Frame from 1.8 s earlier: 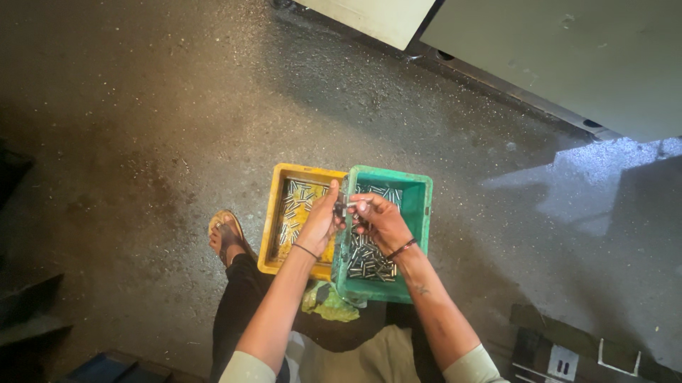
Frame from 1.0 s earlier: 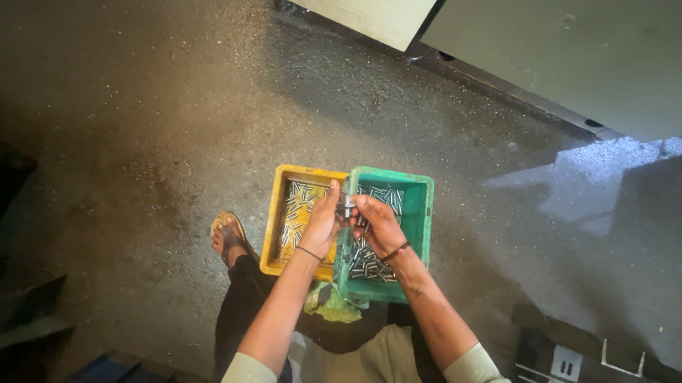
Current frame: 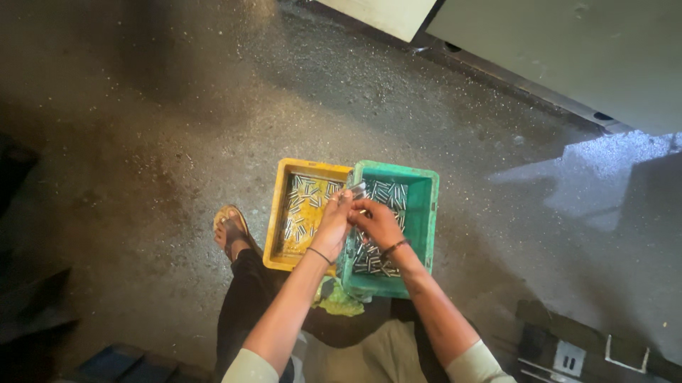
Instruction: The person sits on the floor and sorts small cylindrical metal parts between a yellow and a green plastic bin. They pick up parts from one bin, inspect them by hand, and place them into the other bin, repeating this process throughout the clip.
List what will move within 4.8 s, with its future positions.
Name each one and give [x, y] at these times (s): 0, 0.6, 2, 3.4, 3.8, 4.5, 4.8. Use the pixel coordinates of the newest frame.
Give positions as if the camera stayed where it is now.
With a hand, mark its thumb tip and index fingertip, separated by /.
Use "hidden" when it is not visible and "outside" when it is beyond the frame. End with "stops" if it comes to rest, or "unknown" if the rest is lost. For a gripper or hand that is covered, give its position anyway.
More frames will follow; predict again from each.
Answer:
flat slotted metal gauge: [355, 191] [346, 194] [340, 199] [345, 205] [326, 202] [325, 194] [322, 194]
handful of cylindrical metal pins: [355, 209] [370, 201] [367, 220] [356, 210] [351, 207] hidden hidden
left hand: [347, 193]/[354, 195] [326, 178]/[343, 192] [318, 174]/[339, 189] [334, 177]/[347, 202] [307, 170]/[320, 189] stops
right hand: [351, 213]/[348, 211] [370, 200]/[365, 192] [373, 201]/[366, 205] [356, 208]/[352, 203] [362, 204]/[349, 197] [366, 219]/[377, 194] [355, 243]/[365, 215]

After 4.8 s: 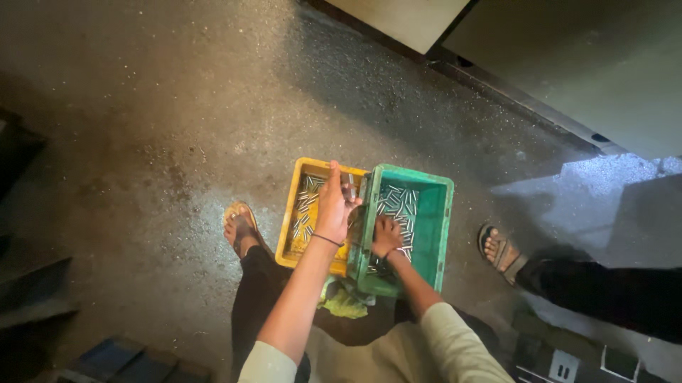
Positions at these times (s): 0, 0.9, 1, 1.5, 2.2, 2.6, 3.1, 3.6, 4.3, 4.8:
flat slotted metal gauge: [348, 188] [349, 176] [347, 175] [350, 171] [357, 178] [358, 184] [368, 193] [372, 201] [358, 186] [354, 188]
handful of cylindrical metal pins: hidden hidden hidden [395, 218] [389, 200] [361, 208] [362, 210] [360, 218] [354, 207] [355, 206]
left hand: [332, 164]/[342, 181] [333, 168]/[345, 171] [333, 169]/[344, 169] [339, 173]/[349, 170] [343, 181]/[356, 179] [342, 188]/[356, 190] [357, 177]/[368, 193] [363, 181]/[376, 201] [342, 177]/[355, 189] [337, 178]/[354, 187]
right hand: [365, 241]/[376, 215] [368, 263]/[371, 232] [366, 260]/[368, 230] [389, 221]/[391, 215] [410, 190]/[399, 188] [378, 203]/[367, 200] [394, 192]/[382, 191] [383, 203]/[378, 197] [395, 195]/[390, 195] [354, 221]/[365, 198]

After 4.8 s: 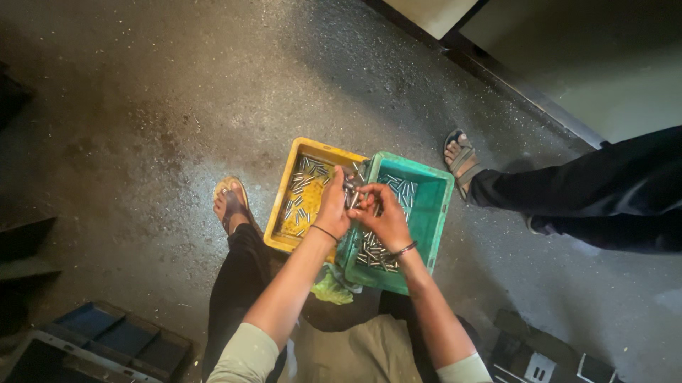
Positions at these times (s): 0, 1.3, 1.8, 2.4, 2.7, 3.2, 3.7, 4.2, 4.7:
flat slotted metal gauge: [353, 179] [358, 183] [340, 173] [362, 192] [362, 192] [352, 182] [348, 177] [359, 187] [365, 194]
left hand: [336, 167]/[354, 177] [346, 165]/[360, 184] [322, 168]/[338, 176] [353, 171]/[365, 193] [356, 168]/[366, 193] [342, 164]/[355, 182] [329, 167]/[349, 175] [347, 168]/[364, 185] [358, 169]/[374, 191]
right hand: [350, 212]/[363, 190] [401, 189]/[390, 187] [356, 200]/[359, 196] [377, 196]/[372, 188] [376, 198]/[371, 190] [404, 184]/[385, 191] [355, 203]/[361, 193] [381, 190]/[373, 182] [378, 190]/[372, 187]

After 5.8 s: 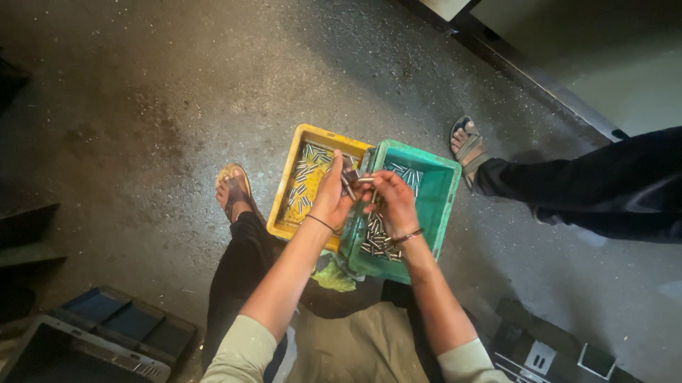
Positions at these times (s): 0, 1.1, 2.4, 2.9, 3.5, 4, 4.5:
flat slotted metal gauge: [350, 170] [364, 182] [362, 185] [350, 175] [355, 185] [362, 183] [346, 171]
left hand: [336, 155]/[352, 169] [355, 157]/[368, 180] [358, 161]/[371, 184] [337, 153]/[357, 175] [350, 154]/[361, 178] [356, 157]/[367, 181] [333, 148]/[347, 172]
right hand: [377, 180]/[372, 177] [384, 181]/[375, 178] [370, 189]/[367, 182] [363, 190]/[363, 184] [374, 184]/[370, 178] [377, 179]/[369, 179] [384, 173]/[373, 183]

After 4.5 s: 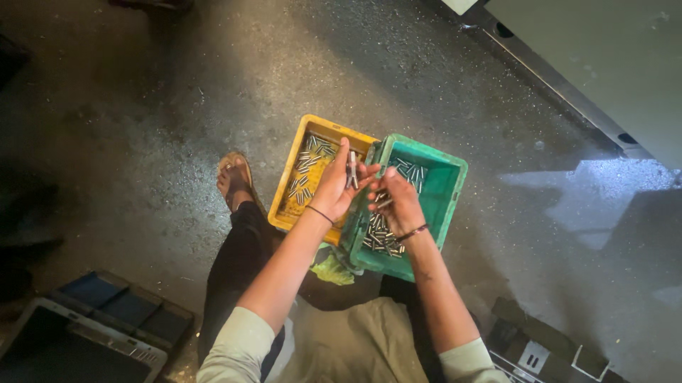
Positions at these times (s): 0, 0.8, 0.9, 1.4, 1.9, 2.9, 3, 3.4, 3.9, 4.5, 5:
flat slotted metal gauge: [353, 166] [363, 178] [363, 178] [360, 178] [347, 165] [360, 178] [363, 180] [356, 165] [356, 161] [363, 166] [350, 157]
handful of cylindrical metal pins: [352, 179] [375, 190] [376, 190] [372, 188] [360, 176] [368, 185] [369, 185] [366, 190] [362, 196] hidden hidden
left hand: [341, 141]/[354, 166] [359, 146]/[367, 171] [358, 149]/[371, 175] [352, 147]/[362, 171] [334, 139]/[361, 157] [355, 149]/[371, 172] [357, 150]/[372, 174] [341, 145]/[368, 162] [342, 141]/[365, 155] [354, 147]/[366, 164] [336, 139]/[350, 152]
right hand: [391, 169]/[380, 179] [374, 181]/[372, 173] [374, 180]/[371, 174] [379, 179]/[369, 177] [358, 186]/[362, 167] [372, 180]/[366, 172] [371, 180]/[366, 172] [379, 174]/[369, 175] [363, 186]/[358, 184] [385, 175]/[381, 165] [400, 175]/[405, 162]

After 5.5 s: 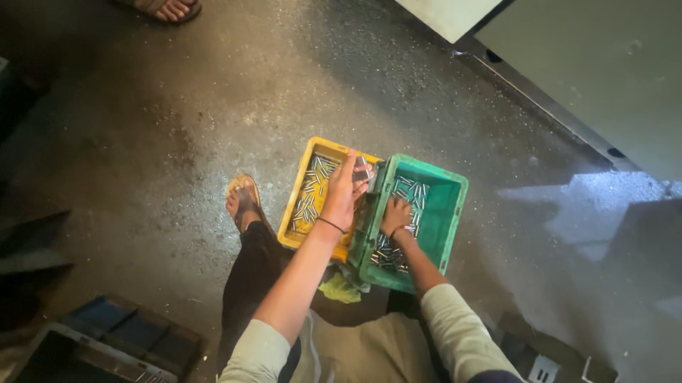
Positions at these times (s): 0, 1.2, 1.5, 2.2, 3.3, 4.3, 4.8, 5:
flat slotted metal gauge: [363, 170] [362, 171] [363, 171] [365, 174] [372, 182] [364, 189] [373, 192] [378, 199]
handful of cylindrical metal pins: hidden hidden hidden [419, 231] [417, 209] [375, 204] [372, 207] [375, 212]
left hand: [349, 156]/[362, 163] [353, 156]/[364, 165] [354, 157]/[364, 166] [354, 157]/[366, 167] [357, 172]/[369, 181] [350, 188]/[368, 193] [357, 174]/[377, 189] [365, 175]/[384, 198]
right hand: [379, 215]/[390, 195] [374, 260]/[381, 233] [372, 252]/[382, 232] [427, 218]/[425, 221] [433, 195]/[424, 194] [417, 193]/[408, 187] [398, 197]/[400, 184] [394, 198]/[390, 196]

